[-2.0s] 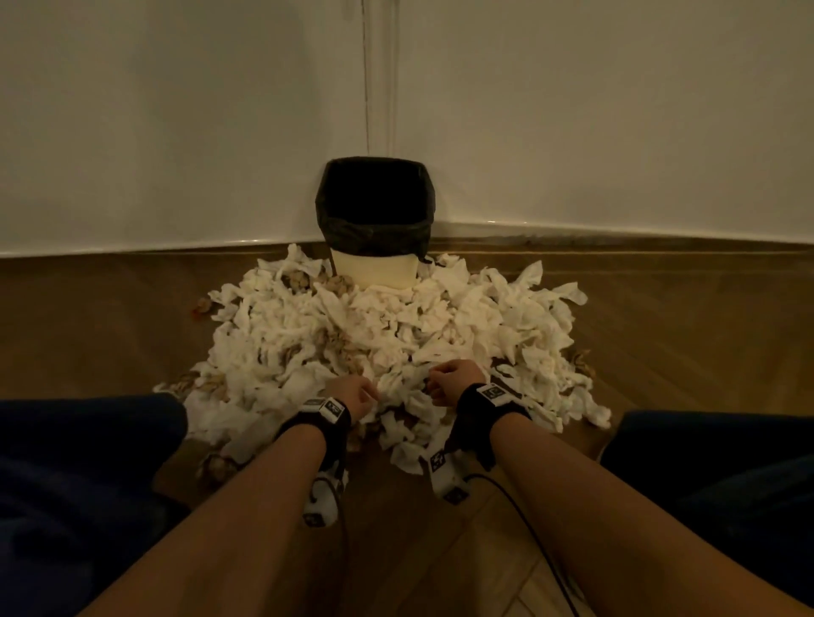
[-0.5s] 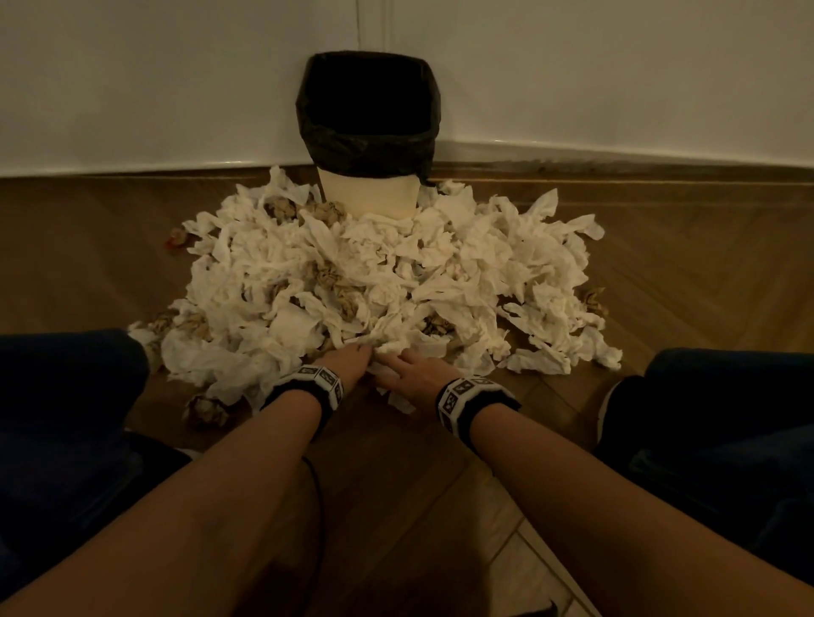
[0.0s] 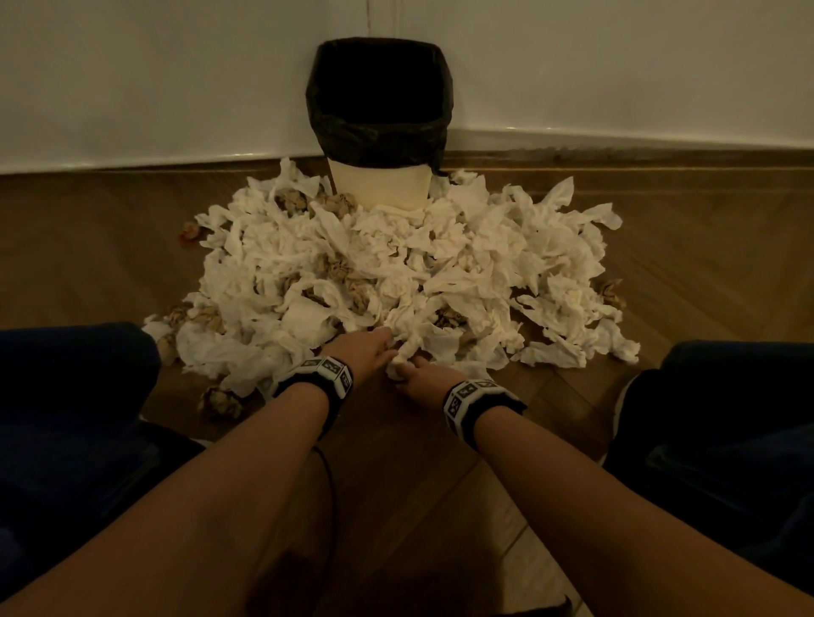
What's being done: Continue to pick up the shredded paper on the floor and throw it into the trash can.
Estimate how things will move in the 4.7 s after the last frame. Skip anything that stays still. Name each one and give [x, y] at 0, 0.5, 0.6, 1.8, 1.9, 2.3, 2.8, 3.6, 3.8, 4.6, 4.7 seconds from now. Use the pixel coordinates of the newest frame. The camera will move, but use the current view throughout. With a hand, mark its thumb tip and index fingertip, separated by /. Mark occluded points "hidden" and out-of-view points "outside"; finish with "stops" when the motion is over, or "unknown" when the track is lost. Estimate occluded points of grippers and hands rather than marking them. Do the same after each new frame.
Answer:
white paper strip: hidden hidden [375, 301] [389, 57] outside outside outside hidden hidden hidden hidden
white paper scrap: hidden hidden [427, 326] outside outside outside outside outside outside hidden hidden
left hand: [393, 350]/[379, 348] [386, 331]/[378, 332] [386, 329]/[385, 319] outside outside outside outside outside outside outside outside
right hand: [397, 382]/[392, 367] [422, 349]/[419, 321] [436, 329]/[432, 318] outside outside outside outside outside outside outside outside

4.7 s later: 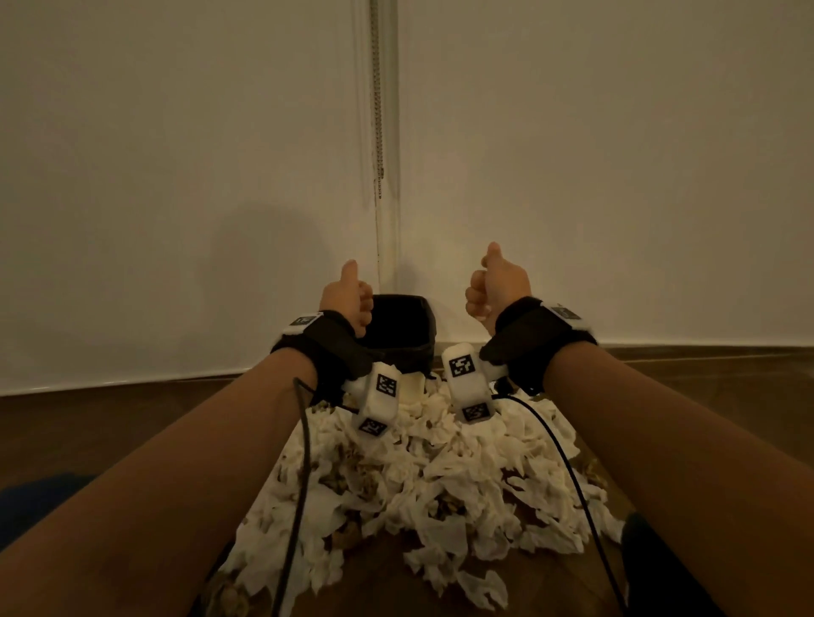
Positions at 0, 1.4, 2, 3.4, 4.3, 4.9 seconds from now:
small white paper scrap: hidden hidden hidden [362, 463] [390, 375] [371, 307]
white paper scrap: hidden hidden hidden [416, 488] [475, 373] [428, 305]
left hand: [353, 265]/[362, 293] [379, 394]/[395, 399] [368, 490]/[375, 479] [363, 467]/[364, 455] [369, 365]/[388, 361] [371, 309]/[381, 299]
right hand: [495, 252]/[482, 264] [435, 399]/[424, 406] [420, 454]/[406, 460] [421, 486]/[417, 482] [476, 378]/[469, 377] [422, 302]/[431, 301]

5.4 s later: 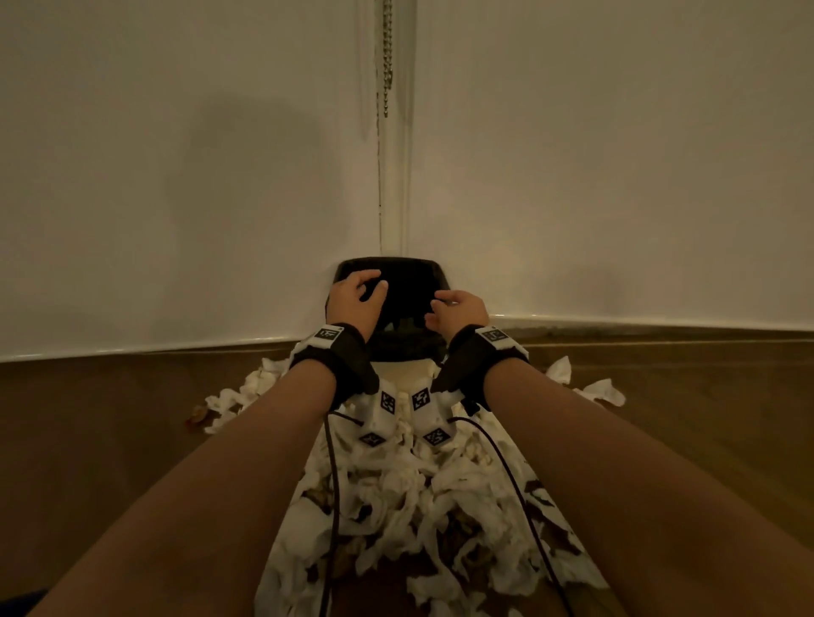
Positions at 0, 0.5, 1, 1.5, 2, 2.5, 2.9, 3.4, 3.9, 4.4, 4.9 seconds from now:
white paper scrap: hidden hidden hidden hidden hidden [357, 467] [354, 461] [351, 453] [355, 455] [360, 473] [375, 449]
white paper scrap: hidden hidden hidden hidden hidden [437, 504] [437, 494] [440, 483] [436, 478] [433, 470] [431, 461]
left hand: [383, 280]/[380, 275] [365, 437]/[370, 436] [368, 536]/[380, 490] [360, 505]/[364, 495] [364, 508]/[371, 496] [349, 475]/[366, 458] [360, 443]/[343, 453] [353, 461]/[365, 443] [371, 463]/[373, 448] [350, 418]/[372, 450] [381, 444]/[388, 426]
right hand: [434, 301]/[432, 296] [443, 424]/[428, 429] [423, 502]/[413, 504] [400, 536]/[399, 513] [414, 522]/[404, 518] [451, 507]/[427, 492] [435, 476]/[435, 491] [439, 487]/[425, 467] [444, 485]/[434, 470] [446, 497]/[441, 499] [440, 458]/[430, 448]

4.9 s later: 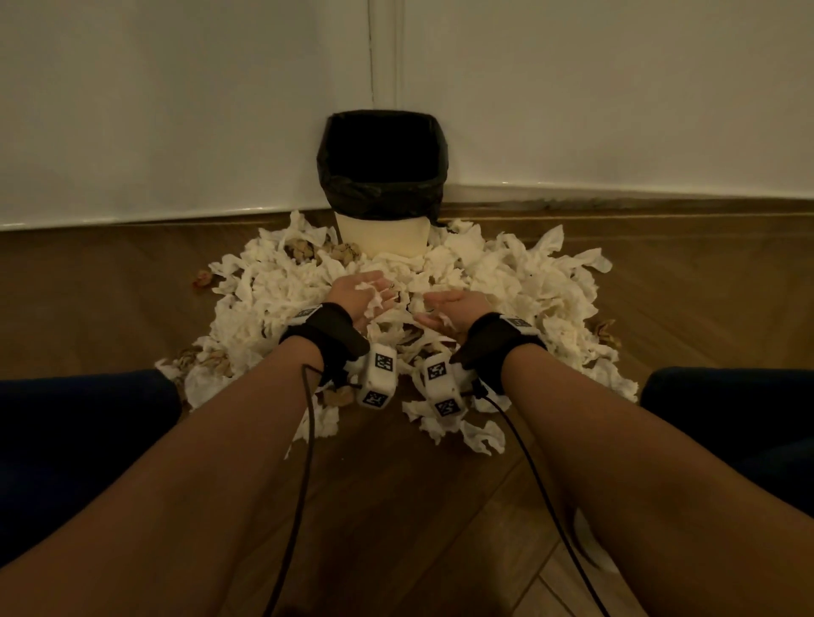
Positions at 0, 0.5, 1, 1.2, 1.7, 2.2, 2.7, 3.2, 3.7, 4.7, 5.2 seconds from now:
white paper scrap: [373, 298] [367, 226] [361, 149] [372, 145] hidden hidden hidden hidden hidden hidden hidden
white paper scrap: [424, 308] [430, 228] [437, 144] [418, 163] hidden hidden hidden hidden hidden hidden hidden
small white paper wad: hidden hidden hidden hidden hidden hidden hidden hidden hidden [376, 201] [361, 131]
crumpled white paper scrap: hidden hidden hidden hidden hidden hidden hidden [511, 275] [503, 287] [444, 192] [427, 140]
left hand: [378, 292]/[384, 279] [335, 232]/[337, 230] [366, 157]/[368, 131] [381, 113]/[345, 110] [389, 188]/[409, 202] [438, 265]/[426, 276] [448, 305]/[458, 300] [446, 300]/[449, 299] [450, 319]/[450, 305] [370, 203]/[378, 184] [359, 126]/[370, 117]
right hand: [432, 304]/[423, 297] [472, 253]/[456, 252] [426, 168]/[437, 146] [426, 148]/[452, 123] [472, 202]/[456, 209] [507, 285]/[510, 271] [484, 305]/[477, 294] [497, 268]/[509, 270] [518, 279]/[504, 282] [450, 195]/[454, 176] [442, 112]/[421, 116]

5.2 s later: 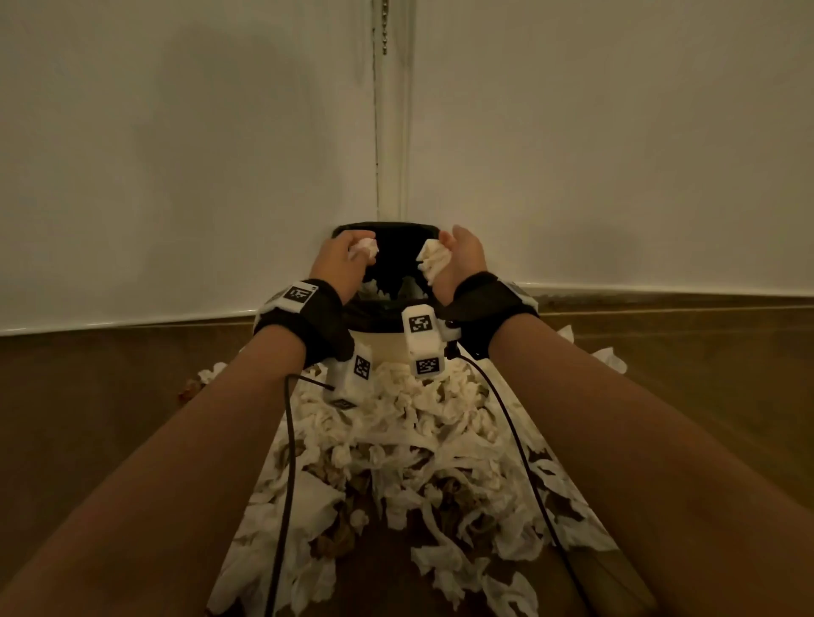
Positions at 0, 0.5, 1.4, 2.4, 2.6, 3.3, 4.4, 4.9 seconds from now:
bunch of white shredded paper: hidden hidden hidden [466, 416] [464, 419] [444, 390] [392, 281] hidden
left hand: [363, 246]/[374, 236] [394, 303]/[411, 323] [459, 426]/[466, 417] [430, 390]/[433, 393] [412, 391]/[425, 387] [405, 375]/[411, 352] [370, 264]/[362, 229] [426, 350]/[439, 355]
right hand: [447, 233]/[427, 238] [467, 294]/[449, 293] [513, 445]/[522, 445] [507, 426]/[498, 431] [510, 432]/[491, 431] [514, 384]/[485, 383] [414, 257]/[433, 245] [508, 348]/[492, 341]

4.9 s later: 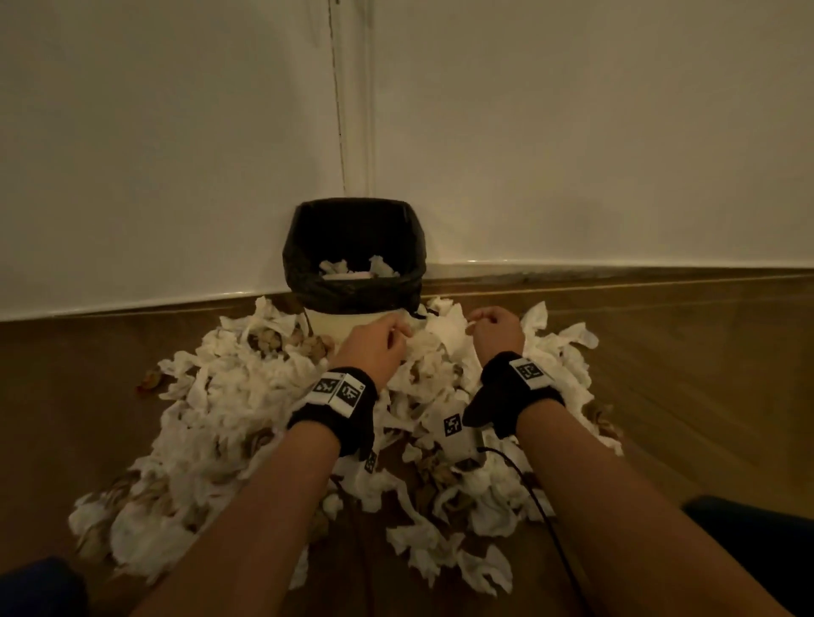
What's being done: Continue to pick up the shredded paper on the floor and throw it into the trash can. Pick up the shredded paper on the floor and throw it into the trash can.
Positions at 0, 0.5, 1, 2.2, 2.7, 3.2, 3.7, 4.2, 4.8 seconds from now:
large crumpled white tissue: hidden hidden hidden [376, 352] [369, 355] [390, 308] [343, 248] [352, 247] [348, 261]
small crumpled white tissue: hidden hidden hidden [494, 410] [494, 397] [457, 352] [407, 261] hidden hidden
left hand: [399, 330]/[412, 334] [444, 423]/[443, 415] [436, 399]/[434, 382] [389, 356]/[398, 350] [380, 344]/[396, 348] [386, 304]/[394, 281] [346, 248]/[334, 239] [337, 241]/[314, 219] [371, 364]/[400, 355]
right hand: [483, 326]/[467, 318] [477, 415]/[472, 418] [487, 441]/[478, 436] [502, 411]/[492, 398] [491, 401]/[501, 413] [467, 358]/[449, 336] [417, 273]/[423, 266] [415, 253]/[408, 244] [447, 366]/[438, 372]

